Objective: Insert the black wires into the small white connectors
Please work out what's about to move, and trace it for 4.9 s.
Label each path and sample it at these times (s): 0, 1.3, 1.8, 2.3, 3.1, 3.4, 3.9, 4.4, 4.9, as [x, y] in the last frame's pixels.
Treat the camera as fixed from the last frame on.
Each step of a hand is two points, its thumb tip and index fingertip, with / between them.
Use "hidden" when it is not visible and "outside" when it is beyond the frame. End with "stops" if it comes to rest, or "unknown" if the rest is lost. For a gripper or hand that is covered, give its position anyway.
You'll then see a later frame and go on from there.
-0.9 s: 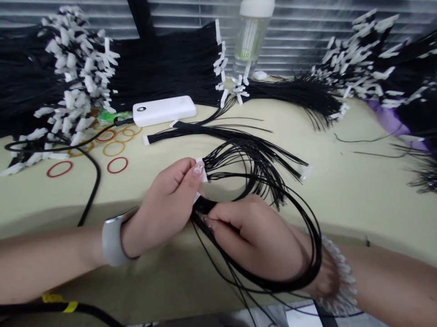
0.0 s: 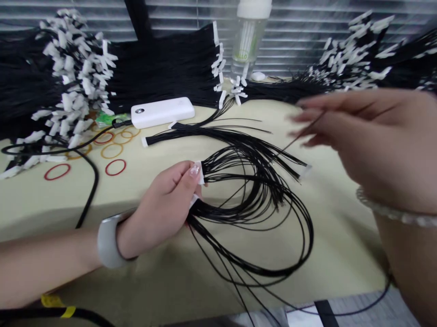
black wire harness with white connectors: [249, 207] [239, 234] [238, 236] [235, 244] [255, 184] [253, 184] [243, 209] [241, 220] [238, 225]
left hand: [201, 167]/[198, 193] [210, 177]/[205, 206] [210, 178]/[207, 207] [214, 183]/[208, 209] [201, 164]/[200, 191] [199, 164]/[198, 190] [201, 167]/[199, 195] [205, 173]/[202, 201] [209, 176]/[206, 203]
right hand: [309, 125]/[300, 116] [246, 194]/[248, 204] [250, 208]/[248, 212] [239, 214]/[242, 214] [212, 223]/[234, 246] [212, 221]/[234, 236] [295, 136]/[288, 135] [260, 162]/[259, 165] [245, 177]/[247, 186]

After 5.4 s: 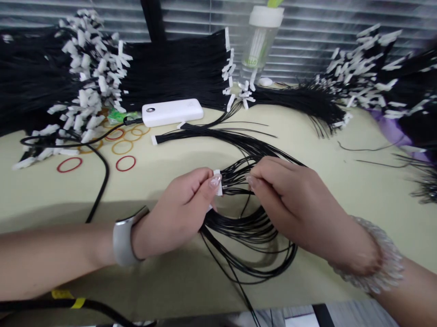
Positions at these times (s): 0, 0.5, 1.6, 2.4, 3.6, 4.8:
black wire harness with white connectors: [246, 225] [246, 225] [245, 236] [250, 223] [262, 192] [250, 232]
left hand: [220, 177]/[215, 202] [219, 176]/[215, 201] [223, 184]/[216, 209] [216, 171]/[210, 197] [212, 171]/[209, 194] [216, 174]/[212, 201]
right hand: [255, 183]/[261, 195] [255, 186]/[256, 195] [245, 192]/[241, 196] [256, 193]/[265, 180] [225, 231]/[242, 254] [264, 184]/[263, 188]

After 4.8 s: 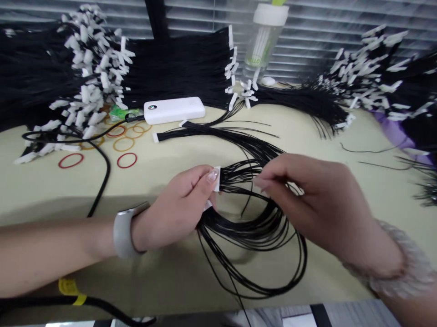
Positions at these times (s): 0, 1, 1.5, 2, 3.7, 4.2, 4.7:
black wire harness with white connectors: [251, 231] [247, 238] [246, 239] [246, 239] [256, 199] [255, 201] [255, 218]
left hand: [218, 173]/[213, 200] [224, 176]/[217, 204] [226, 181]/[217, 207] [227, 181]/[218, 208] [207, 157]/[206, 183] [209, 159]/[206, 185] [216, 170]/[213, 198]
right hand: [266, 183]/[265, 187] [259, 196]/[253, 200] [261, 193]/[249, 201] [261, 188]/[249, 199] [271, 194]/[311, 203] unknown

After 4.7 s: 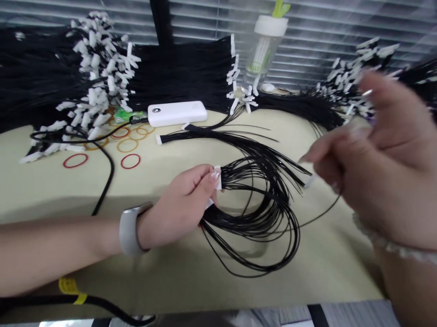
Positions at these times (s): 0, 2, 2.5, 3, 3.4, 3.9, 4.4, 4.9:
black wire harness with white connectors: [256, 218] hidden [264, 143] [173, 9] hidden hidden hidden hidden
black wire harness with white connectors: [254, 144] [254, 144] [254, 144] [254, 144] [254, 144] [261, 169] [242, 121] [199, 64]

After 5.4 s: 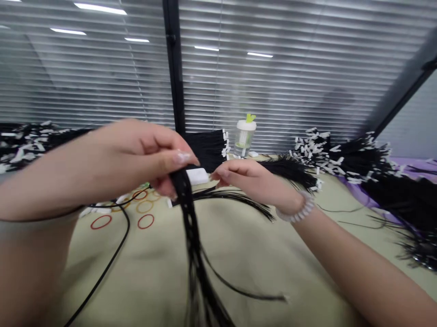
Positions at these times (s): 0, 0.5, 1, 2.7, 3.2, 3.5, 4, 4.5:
black wire harness with white connectors: [203, 204] [194, 259] [197, 265] [159, 178] [165, 180] [164, 184] [177, 171] [157, 171]
right hand: [221, 173]/[214, 182] [212, 209]/[211, 212] [215, 203]/[211, 215] [243, 173]/[252, 183] [267, 165]/[256, 167] [284, 175]/[269, 182] [262, 149]/[268, 155] [272, 141]/[284, 161]

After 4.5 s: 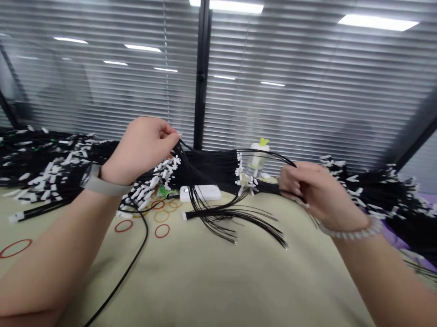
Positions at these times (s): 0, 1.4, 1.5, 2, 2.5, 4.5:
black wire harness with white connectors: [201, 186] [250, 246] [250, 247] [233, 206] [213, 200] [216, 244]
left hand: [180, 138]/[178, 146] [229, 173]/[222, 180] [228, 173]/[222, 181] [217, 163]/[209, 175] [191, 143]/[185, 150] [199, 162]/[191, 172]
right hand: [289, 169]/[299, 188] [236, 206]/[245, 218] [236, 207]/[245, 218] [239, 213]/[242, 219] [240, 211]/[248, 220] [212, 244]/[212, 239]

